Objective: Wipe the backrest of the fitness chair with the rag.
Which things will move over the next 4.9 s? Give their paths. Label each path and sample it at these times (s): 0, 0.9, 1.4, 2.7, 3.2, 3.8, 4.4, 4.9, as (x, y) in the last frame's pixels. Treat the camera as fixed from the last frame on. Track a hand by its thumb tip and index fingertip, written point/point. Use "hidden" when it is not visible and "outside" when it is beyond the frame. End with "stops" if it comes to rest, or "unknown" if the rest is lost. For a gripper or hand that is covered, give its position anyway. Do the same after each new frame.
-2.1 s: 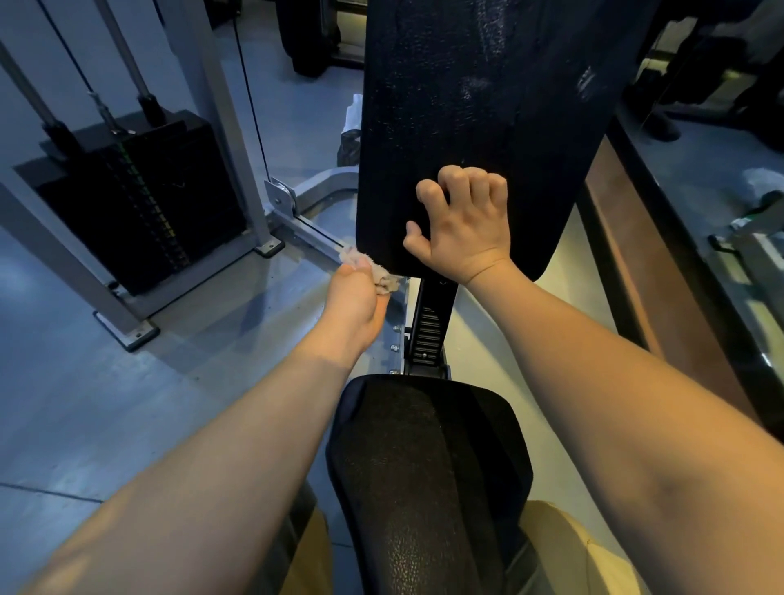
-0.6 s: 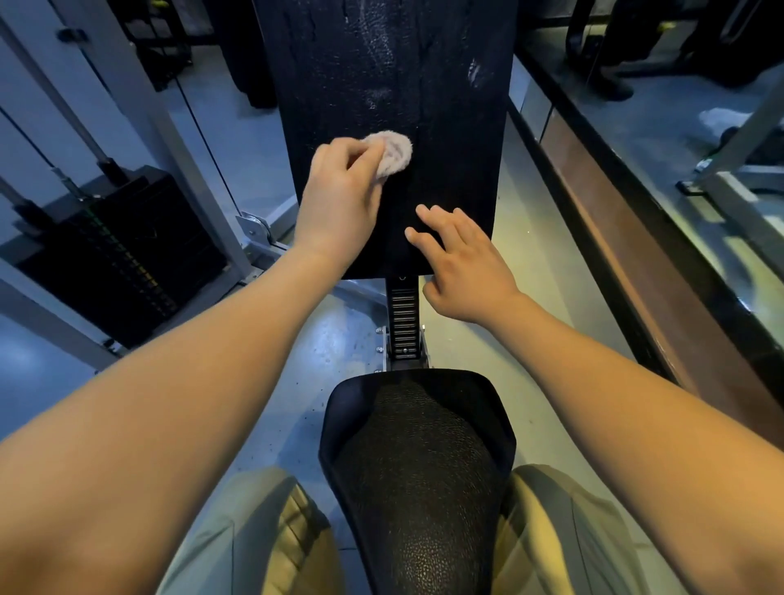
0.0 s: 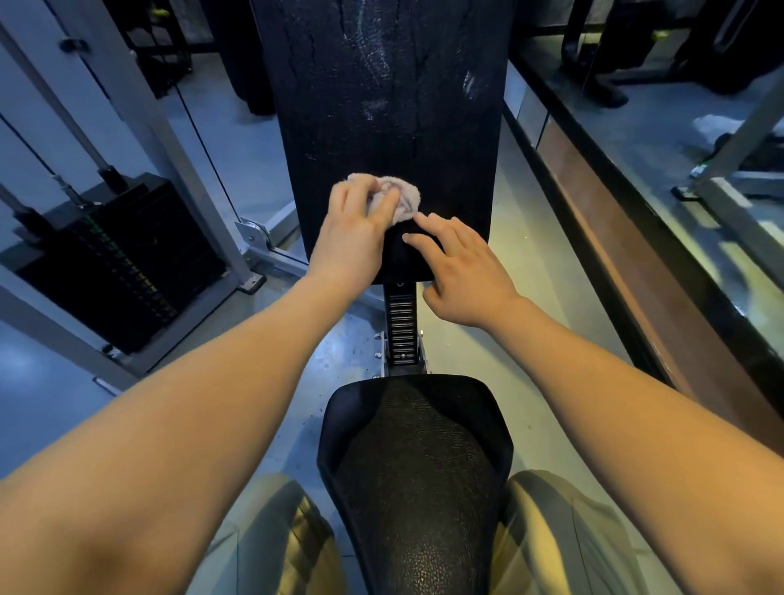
small off-white rag: (397, 198) (412, 196) (399, 193) (411, 175) (413, 183) (432, 135) (404, 179) (445, 137)
left hand: (379, 226)/(386, 194) (367, 210)/(403, 196) (368, 211)/(335, 168) stops
right hand: (432, 285)/(415, 234) (413, 179)/(428, 184) (413, 167)/(431, 185) (422, 168)/(426, 148) (417, 198)/(419, 164) (448, 162)/(447, 116) (420, 197)/(409, 179) (467, 147)/(455, 123)

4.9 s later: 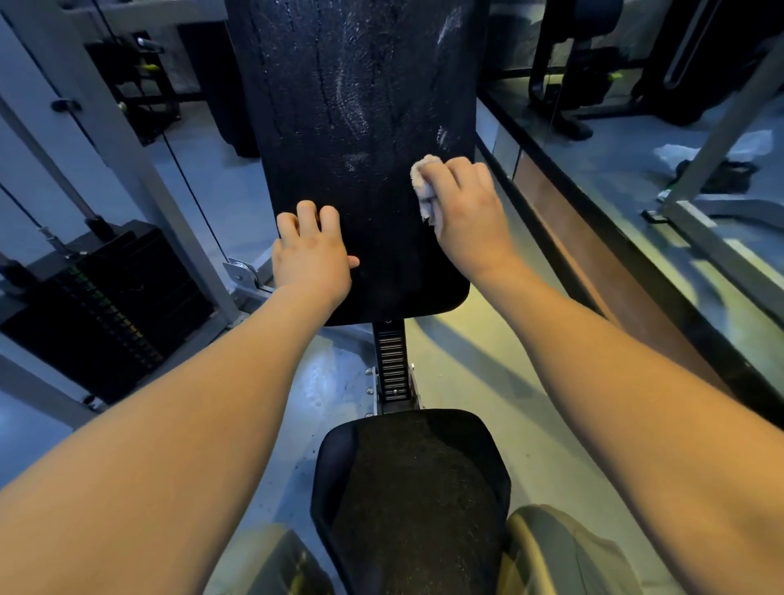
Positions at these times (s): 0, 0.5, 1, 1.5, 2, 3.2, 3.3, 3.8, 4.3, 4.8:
small off-white rag: (424, 184) (447, 158) (447, 118) (407, 154) (396, 209) (383, 174) (369, 203) (344, 226) (347, 181) (389, 144)
left hand: (352, 250)/(326, 215) (352, 250)/(328, 217) (353, 251)/(327, 216) (353, 250)/(326, 216) (353, 249)/(327, 217) (332, 273)/(301, 215) (331, 286)/(294, 207) stops
right hand: (445, 192)/(433, 171) (468, 176)/(456, 154) (470, 150)/(460, 117) (433, 179)/(418, 147) (431, 209)/(405, 194) (400, 188)/(396, 157) (388, 219)/(377, 205) (368, 240)/(350, 227) (370, 201)/(354, 183) (406, 155)/(395, 142)

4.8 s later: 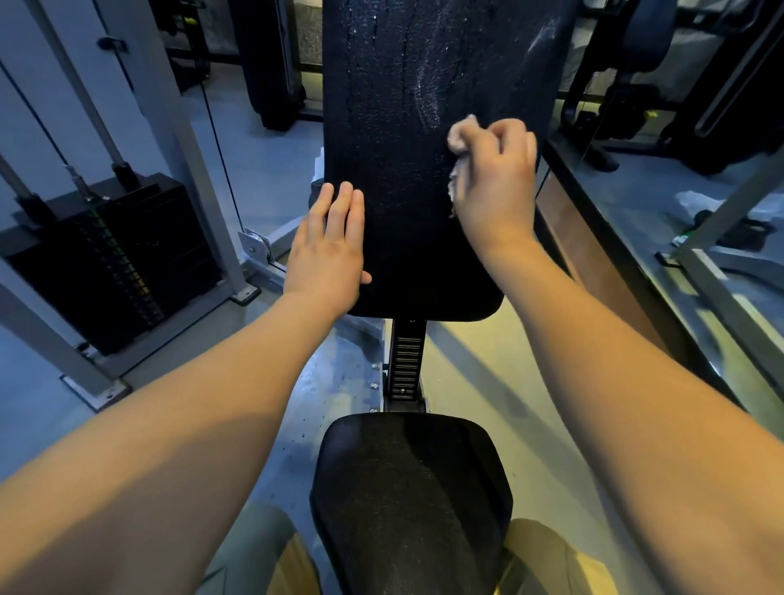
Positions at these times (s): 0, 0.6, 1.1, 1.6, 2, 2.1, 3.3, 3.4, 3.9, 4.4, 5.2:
small off-white rag: (458, 145) (418, 149) (430, 135) (447, 127) (439, 141) (506, 123) (474, 224) (489, 212) (468, 232) (417, 282) (400, 166)
left hand: (367, 271)/(348, 188) (369, 273)/(348, 187) (370, 274)/(347, 189) (368, 273)/(345, 189) (367, 270)/(346, 190) (366, 269)/(346, 191) (366, 272)/(349, 193) (366, 271)/(347, 193) (368, 271)/(348, 193) (358, 286)/(348, 195) (328, 292)/(336, 215)
right hand: (474, 159)/(464, 143) (440, 174)/(436, 135) (446, 148)/(444, 125) (464, 149)/(461, 125) (465, 165)/(458, 139) (517, 153)/(522, 126) (502, 237)/(485, 214) (503, 239)/(502, 206) (479, 255)/(477, 227) (435, 307)/(422, 285) (422, 186)/(410, 162)

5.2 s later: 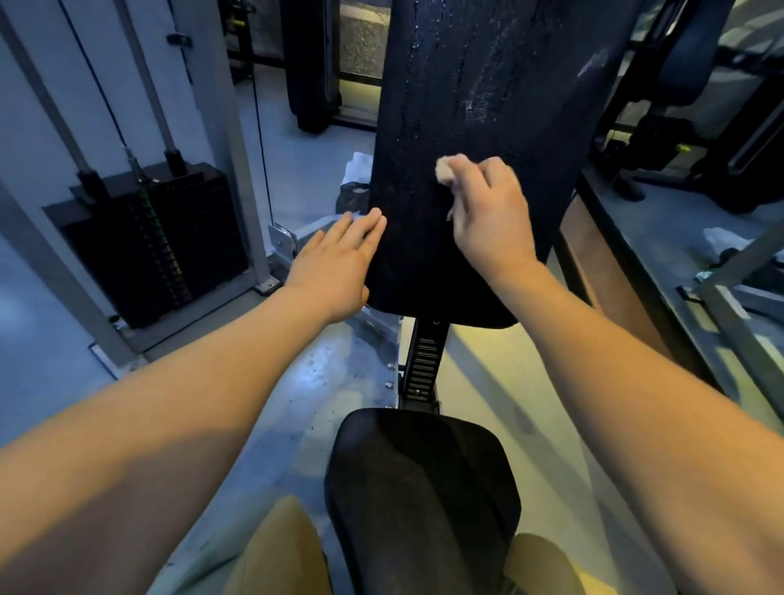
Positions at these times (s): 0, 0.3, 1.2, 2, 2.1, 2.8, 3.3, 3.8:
small off-white rag: (446, 172) (389, 232) (400, 77) (382, 90) (379, 81) (354, 49) (384, 80) (414, 110)
left hand: (363, 284)/(379, 213) (355, 286)/(373, 217) (375, 220)/(356, 205) (402, 208)/(370, 198) (402, 208)/(370, 200) (398, 206)/(375, 217) (399, 204)/(374, 216) (398, 205)/(370, 221)
right hand: (465, 192)/(455, 169) (417, 229)/(398, 226) (434, 84)/(408, 71) (412, 80)/(397, 77) (411, 79)/(400, 74) (378, 47)/(378, 33) (385, 122)/(376, 110) (430, 119)/(423, 86)

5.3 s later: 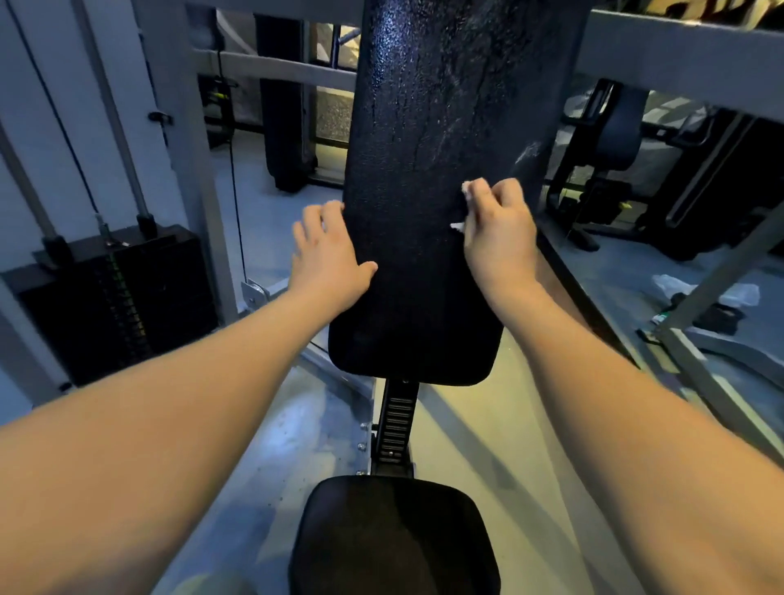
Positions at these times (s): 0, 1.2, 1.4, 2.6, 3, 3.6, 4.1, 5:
small off-white rag: (467, 200) (467, 185) (431, 228) (518, 155) (488, 224) (513, 154) (523, 117) (481, 110)
left hand: (373, 261)/(338, 207) (412, 280)/(396, 181) (412, 279)/(395, 182) (403, 272)/(404, 192) (407, 278)/(403, 192) stops
right hand: (478, 204)/(481, 197) (483, 198)/(478, 181) (440, 244)/(436, 227) (536, 172)/(526, 154) (511, 251)/(491, 224) (530, 176)/(522, 155) (536, 137)/(533, 122) (499, 134)/(490, 119)

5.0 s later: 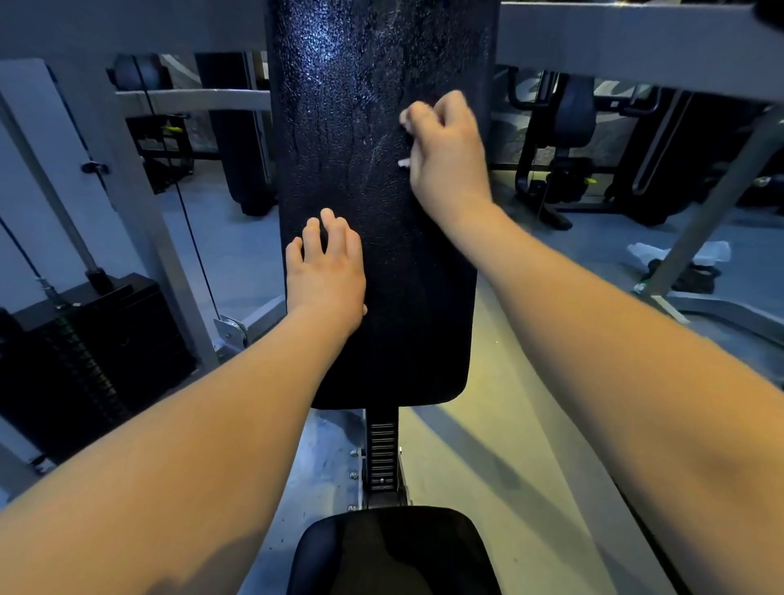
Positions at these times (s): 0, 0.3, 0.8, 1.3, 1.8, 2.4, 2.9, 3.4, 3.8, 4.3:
small off-white rag: (404, 124) (378, 152) (375, 137) (371, 238) (382, 289) (451, 324) (438, 323) (405, 325) (373, 371) (421, 367)
left hand: (361, 305)/(336, 218) (361, 305)/(337, 218) (361, 304)/(338, 218) (361, 304)/(334, 216) (363, 305)/(336, 218) (356, 316)/(337, 220) (455, 345)/(431, 325) (373, 304)/(387, 312) (358, 276)/(379, 280) (435, 334)/(394, 306)
right hand: (427, 145)/(415, 132) (407, 174)/(393, 150) (399, 171)/(389, 147) (397, 258)/(380, 240) (407, 301)/(389, 286) (454, 303)/(447, 294) (438, 289)/(452, 304) (438, 318)/(462, 331) (403, 367)/(406, 327) (451, 315)/(443, 310)

